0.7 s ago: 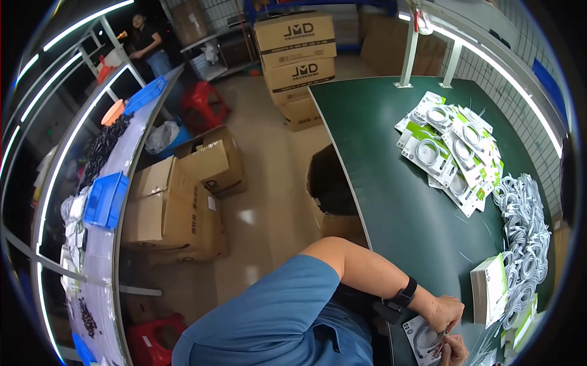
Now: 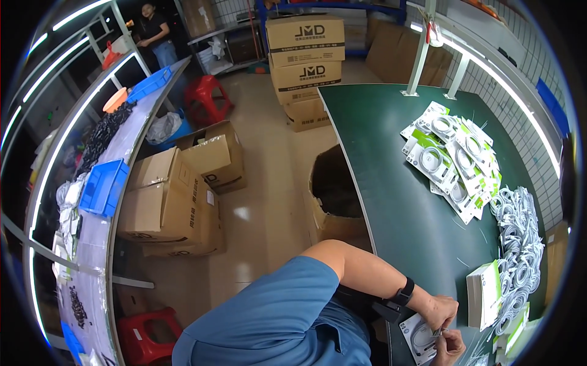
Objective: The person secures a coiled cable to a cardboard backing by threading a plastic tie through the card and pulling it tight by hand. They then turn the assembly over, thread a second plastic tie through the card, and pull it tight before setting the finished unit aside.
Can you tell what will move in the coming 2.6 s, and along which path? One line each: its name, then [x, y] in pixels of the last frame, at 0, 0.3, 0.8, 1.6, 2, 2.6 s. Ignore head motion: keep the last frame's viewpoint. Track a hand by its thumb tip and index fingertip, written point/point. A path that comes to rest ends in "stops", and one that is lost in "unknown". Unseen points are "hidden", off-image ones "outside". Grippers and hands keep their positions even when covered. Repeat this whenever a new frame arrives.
green and white backing card with coiled white cable: [425, 337] [426, 335] [424, 336] [450, 323] [464, 335] [461, 331]
left hand: [433, 328]/[436, 328] [435, 327]/[437, 326] [433, 329]/[436, 327] [456, 314]/[463, 317] [471, 321]/[474, 331] [467, 318]/[470, 328]
right hand: [440, 336]/[442, 332] [441, 334]/[443, 330] [439, 335]/[440, 331] [467, 326]/[471, 330] [464, 343]/[466, 352] [461, 339]/[465, 348]

